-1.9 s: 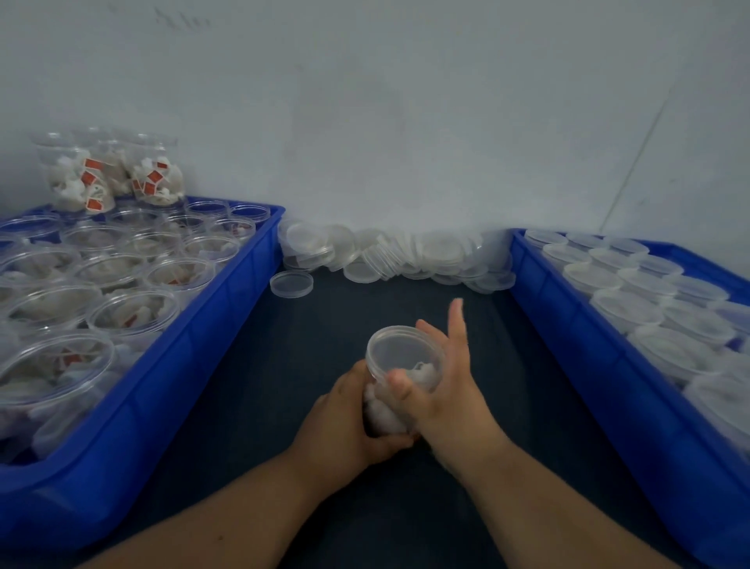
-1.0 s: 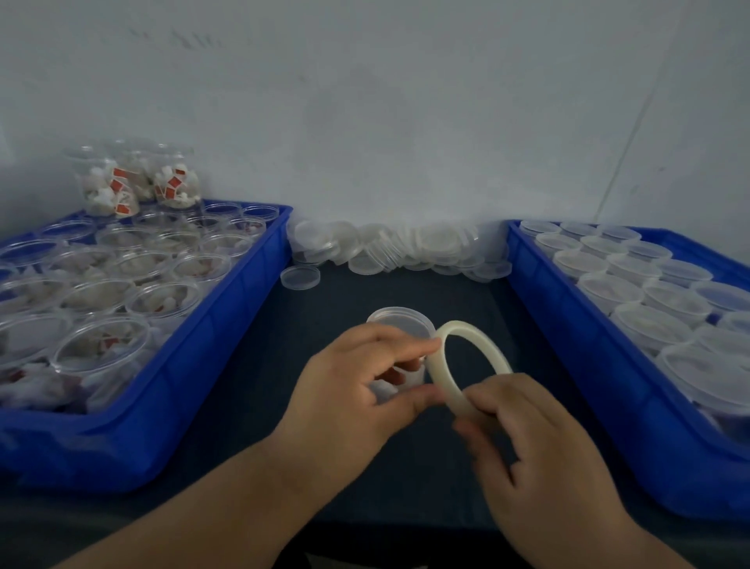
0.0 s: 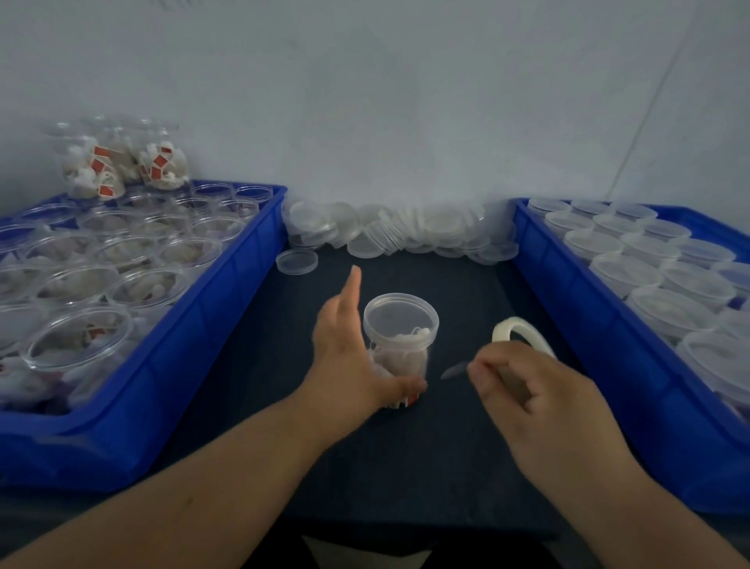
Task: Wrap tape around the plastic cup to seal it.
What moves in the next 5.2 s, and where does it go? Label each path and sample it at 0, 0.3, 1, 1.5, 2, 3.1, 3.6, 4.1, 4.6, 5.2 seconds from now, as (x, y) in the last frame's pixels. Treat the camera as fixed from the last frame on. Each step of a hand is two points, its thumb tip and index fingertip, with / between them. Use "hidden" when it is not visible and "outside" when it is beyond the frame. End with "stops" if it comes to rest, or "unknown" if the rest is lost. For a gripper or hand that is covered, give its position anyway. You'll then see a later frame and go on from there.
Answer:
clear plastic jar of tea bags: (400, 352) (403, 359) (420, 440) (418, 458) (417, 464) (425, 490) (430, 505) (412, 468) (434, 475) (435, 462)
roll of clear tape: (524, 354) (524, 323) (533, 348) (527, 357) (537, 358) (575, 388) (566, 384) (621, 373) (566, 374) (563, 375)
left hand: (429, 388)/(362, 265) (432, 345)/(369, 253) (478, 423)/(410, 309) (461, 392)/(408, 310) (447, 381)/(401, 311) (445, 368)/(413, 321) (444, 370)/(419, 314) (442, 355)/(397, 299) (425, 358)/(409, 314) (444, 360)/(419, 311)
right hand: (468, 376)/(461, 364) (474, 346)/(468, 336) (454, 369)/(472, 389) (458, 380)/(474, 390) (470, 375)/(487, 398) (531, 353)/(540, 275) (519, 353)/(521, 282) (573, 337)/(600, 252) (528, 344)/(551, 263) (525, 346)/(523, 273)

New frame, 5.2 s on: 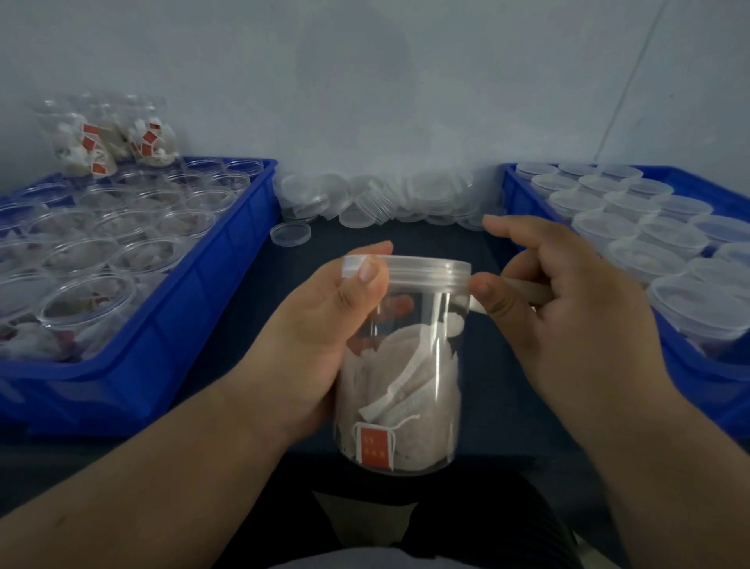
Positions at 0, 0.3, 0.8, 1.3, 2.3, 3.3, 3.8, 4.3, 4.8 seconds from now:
clear plastic jar of tea bags: (401, 364) (393, 363) (386, 371) (400, 385) (384, 378) (398, 361) (394, 379) (400, 372) (391, 370)
roll of clear tape: (516, 294) (499, 301) (512, 303) (510, 307) (511, 309) (501, 304) (519, 304) (518, 304) (505, 307)
left hand: (406, 277)/(396, 256) (418, 302)/(371, 231) (395, 275)/(388, 258) (390, 301)/(390, 256) (403, 293)/(368, 239) (433, 319)/(384, 242) (396, 294)/(381, 255) (394, 302)/(399, 266) (409, 295)/(386, 260)
right hand: (478, 267)/(485, 211) (448, 292)/(463, 221) (487, 288)/(489, 227) (468, 292)/(459, 220) (505, 294)/(485, 199) (459, 297)/(458, 220) (495, 302)/(484, 208) (479, 298)/(465, 213) (467, 290)/(461, 211)

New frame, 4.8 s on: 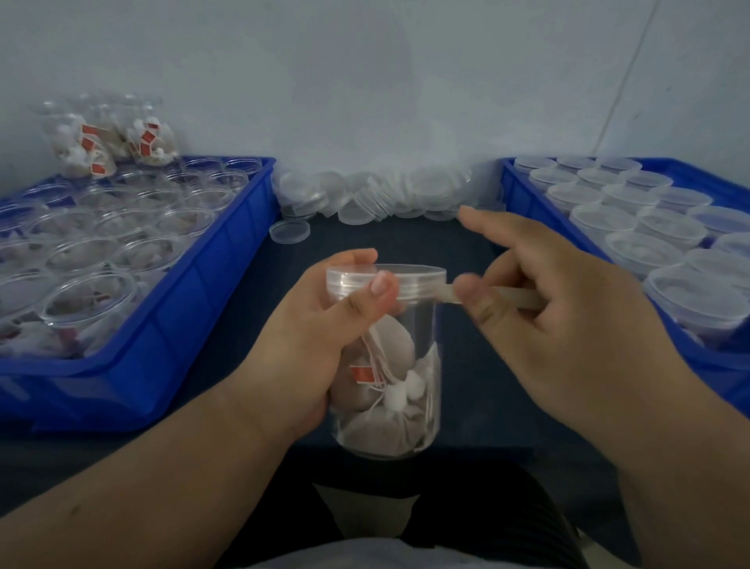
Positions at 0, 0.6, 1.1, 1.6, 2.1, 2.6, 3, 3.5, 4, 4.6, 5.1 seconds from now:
clear plastic jar of tea bags: (387, 361) (397, 367) (401, 355) (386, 380) (399, 382) (397, 358) (381, 361) (400, 361) (391, 361) (378, 346) (356, 312)
roll of clear tape: (498, 297) (508, 281) (491, 281) (490, 314) (501, 292) (496, 293) (490, 293) (499, 287) (489, 310) (478, 314) (471, 330)
left hand: (403, 286)/(382, 253) (400, 292)/(385, 258) (400, 287)/(375, 246) (387, 304)/(375, 267) (397, 314)/(413, 272) (408, 286)/(375, 234) (402, 298)/(371, 249) (401, 309)/(386, 235) (432, 322)/(385, 260) (432, 340)/(379, 275) (356, 237)/(336, 232)
right hand: (460, 280)/(454, 203) (464, 266)/(472, 205) (463, 265)/(472, 212) (475, 289)/(462, 253) (471, 286)/(457, 250) (457, 284)/(459, 288) (470, 285)/(446, 282) (461, 290)/(460, 278) (467, 305)/(448, 311) (439, 292)/(436, 301) (431, 339)/(420, 293)

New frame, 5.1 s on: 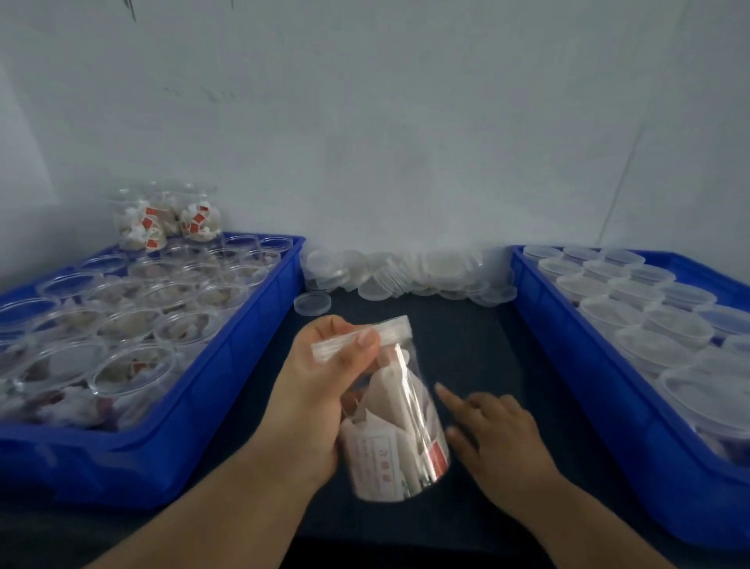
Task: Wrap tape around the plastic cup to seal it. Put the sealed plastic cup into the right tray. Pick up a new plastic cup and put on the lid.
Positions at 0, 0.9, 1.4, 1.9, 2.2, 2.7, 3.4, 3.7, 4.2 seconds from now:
clear plastic jar of tea bags: (384, 411) (391, 473) hidden hidden hidden hidden hidden hidden hidden
roll of clear tape: (487, 415) (478, 437) stops
left hand: (391, 349)/(367, 331) (389, 403)/(406, 341) unknown
right hand: (447, 429)/(437, 379) (462, 383)/(444, 358) unknown

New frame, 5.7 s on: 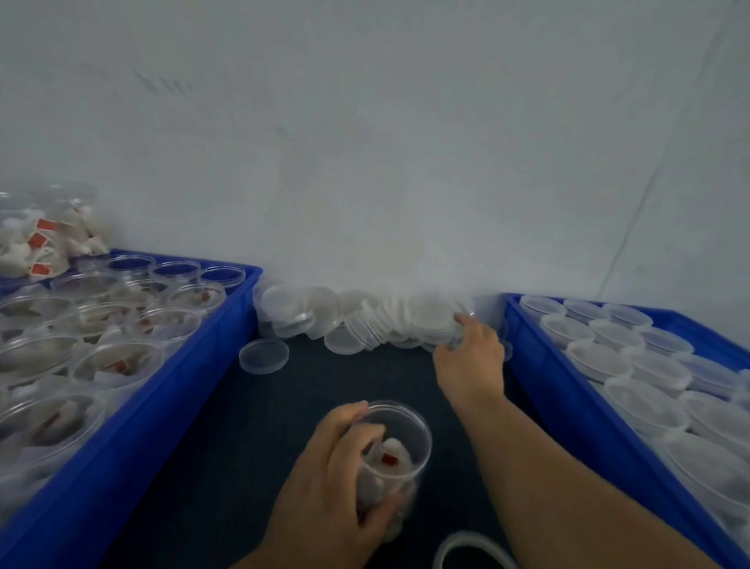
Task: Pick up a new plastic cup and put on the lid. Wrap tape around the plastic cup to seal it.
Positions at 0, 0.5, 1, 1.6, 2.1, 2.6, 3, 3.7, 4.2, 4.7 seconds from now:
clear plastic jar of tea bags: (387, 469) (392, 472) (396, 474) (367, 532) (370, 527) (370, 519) (371, 521) (366, 514) (366, 515) (370, 520)
translucent plastic lid: hidden (444, 315) (473, 285) (372, 497) (370, 498) (368, 493) (374, 491) (365, 497) (367, 496) (370, 501)
right hand: (442, 343)/(457, 308) (421, 332)/(422, 314) (487, 287)/(520, 271) (393, 472)/(381, 464) (362, 545)/(344, 470) outside/(355, 455) (365, 539)/(346, 469) (317, 537)/(351, 455) (320, 546)/(359, 461) (357, 560)/(346, 481)

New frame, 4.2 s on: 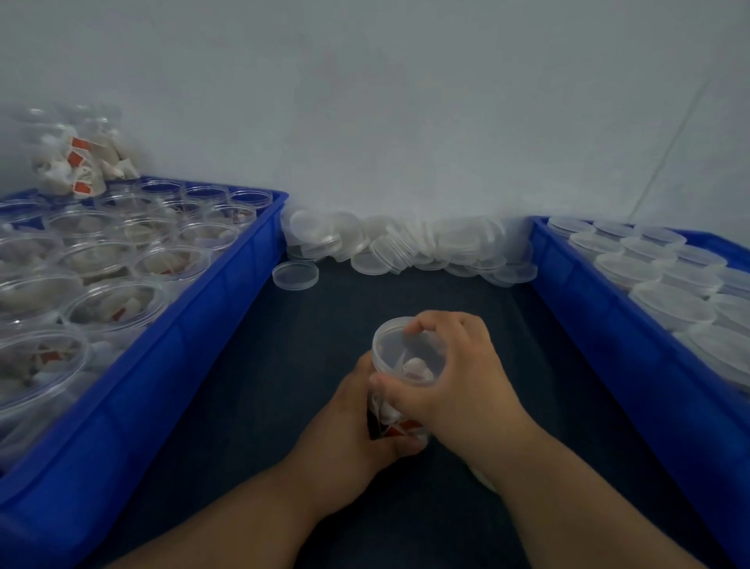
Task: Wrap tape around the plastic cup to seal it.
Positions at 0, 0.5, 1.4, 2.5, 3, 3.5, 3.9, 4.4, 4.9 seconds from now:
roll of clear tape: (487, 472) (487, 472) (487, 472) (542, 441) (727, 560) outside (579, 455) (670, 426) hidden
clear plastic jar of tea bags: (404, 385) (408, 389) (410, 389) (415, 387) (452, 429) (452, 429) (431, 401) (446, 445) (460, 557)
translucent plastic lid: (411, 351) (414, 352) (415, 354) (420, 355) (455, 382) (455, 382) (434, 361) (436, 334) (452, 381)
left hand: (423, 440)/(407, 354) (421, 442)/(403, 352) (420, 442)/(403, 350) (438, 452)/(357, 326) (542, 484)/(507, 408) (489, 507)/(473, 505) (433, 425)/(420, 344) (459, 410)/(394, 287) (519, 500)/(419, 330)
right hand: (370, 391)/(401, 330) (404, 400)/(390, 344) (393, 402)/(407, 287) (503, 443)/(523, 471) (539, 551)/(550, 517) outside/(492, 419) (514, 440)/(502, 440) (544, 389)/(524, 387) (621, 459)/(566, 445)

